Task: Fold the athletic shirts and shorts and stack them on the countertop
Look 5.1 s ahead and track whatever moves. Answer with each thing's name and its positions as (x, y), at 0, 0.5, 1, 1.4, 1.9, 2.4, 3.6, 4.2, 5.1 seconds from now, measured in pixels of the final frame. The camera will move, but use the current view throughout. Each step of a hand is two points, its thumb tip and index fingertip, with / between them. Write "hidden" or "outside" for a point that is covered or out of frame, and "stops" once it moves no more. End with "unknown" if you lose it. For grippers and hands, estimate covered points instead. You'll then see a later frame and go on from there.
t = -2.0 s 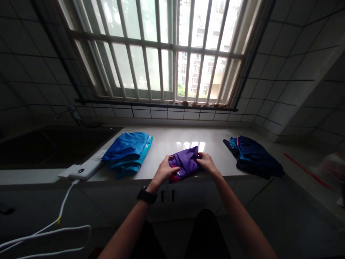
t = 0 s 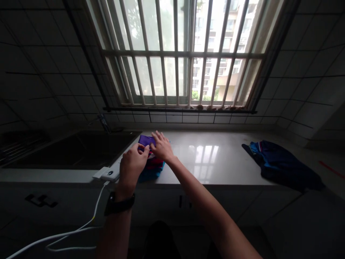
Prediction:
left hand: (148, 147)/(144, 150) (150, 154)/(152, 154) unknown
right hand: (151, 145)/(151, 138) (157, 156)/(154, 148) (211, 164)/(207, 162) (209, 164)/(207, 165) (208, 167)/(207, 167) stops

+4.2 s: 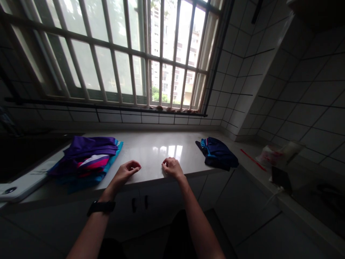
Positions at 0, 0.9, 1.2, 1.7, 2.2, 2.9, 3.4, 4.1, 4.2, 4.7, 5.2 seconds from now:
navy blue polo shirt: (222, 152) (222, 152) (222, 152) (221, 152) (212, 127) (155, 169) (153, 170) stops
right hand: (163, 165)/(162, 166) (163, 165)/(162, 166) (164, 161)/(164, 162) (210, 152)/(217, 148) (207, 97)/(208, 97) (166, 151)/(162, 142) unknown

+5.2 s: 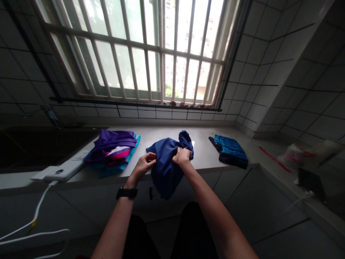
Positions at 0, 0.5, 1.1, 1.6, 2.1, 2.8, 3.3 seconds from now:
left hand: (159, 161)/(157, 158) (159, 161)/(157, 158) (159, 161)/(157, 158) (159, 160)/(157, 158) (158, 161)/(157, 159) (155, 154)/(152, 151) (157, 156)/(153, 148)
right hand: (177, 156)/(179, 150) (176, 155)/(179, 150) (177, 156)/(179, 150) (177, 156)/(180, 150) (177, 156)/(179, 150) (179, 153)/(177, 150) (177, 130)/(172, 127)

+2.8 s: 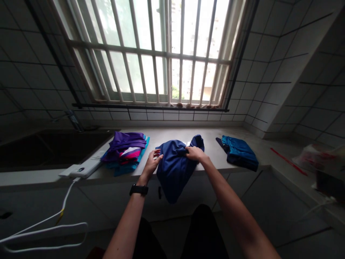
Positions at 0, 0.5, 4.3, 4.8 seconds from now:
navy blue polo shirt: (176, 165) (180, 158) (175, 178) (179, 158)
left hand: (163, 155)/(160, 151) (166, 156)/(162, 148) (174, 138)/(173, 137) (178, 141)/(177, 140)
right hand: (186, 153)/(185, 151) (184, 131)/(180, 128) (185, 126)/(186, 126) (192, 114)/(190, 116)

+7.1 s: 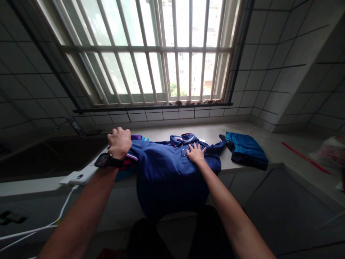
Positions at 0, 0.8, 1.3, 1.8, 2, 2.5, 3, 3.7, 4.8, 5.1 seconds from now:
navy blue polo shirt: (174, 170) (181, 171) stops
left hand: (126, 135)/(127, 136) (172, 153)/(172, 149) (172, 153)/(173, 149) (172, 153)/(173, 149) (172, 153)/(173, 149) (172, 152)/(171, 148) stops
right hand: (187, 149)/(189, 144) (200, 144)/(199, 138) (217, 139)/(216, 142) (220, 137)/(220, 137) (216, 136)/(214, 133) (185, 147)/(185, 143) (181, 149)/(181, 144) (217, 145)/(219, 140) (223, 147)/(227, 139) (220, 151)/(223, 149)

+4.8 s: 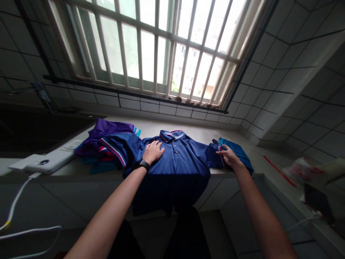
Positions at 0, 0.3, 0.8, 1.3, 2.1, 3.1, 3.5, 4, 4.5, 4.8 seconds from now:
left hand: (163, 148)/(162, 143) (163, 148)/(162, 143) (163, 148)/(162, 143) (163, 148)/(162, 143) (163, 148)/(162, 143) (119, 141)/(113, 138) (136, 137)/(130, 136) (133, 137)/(128, 136) (163, 126)/(160, 125) (169, 159)/(166, 153)
right hand: (217, 152)/(222, 145) (214, 155)/(216, 154) (223, 150)/(225, 149) (213, 144)/(209, 144) (189, 152)/(189, 146) (192, 152)/(191, 146) (189, 145)/(185, 141) (182, 158)/(182, 150) stops

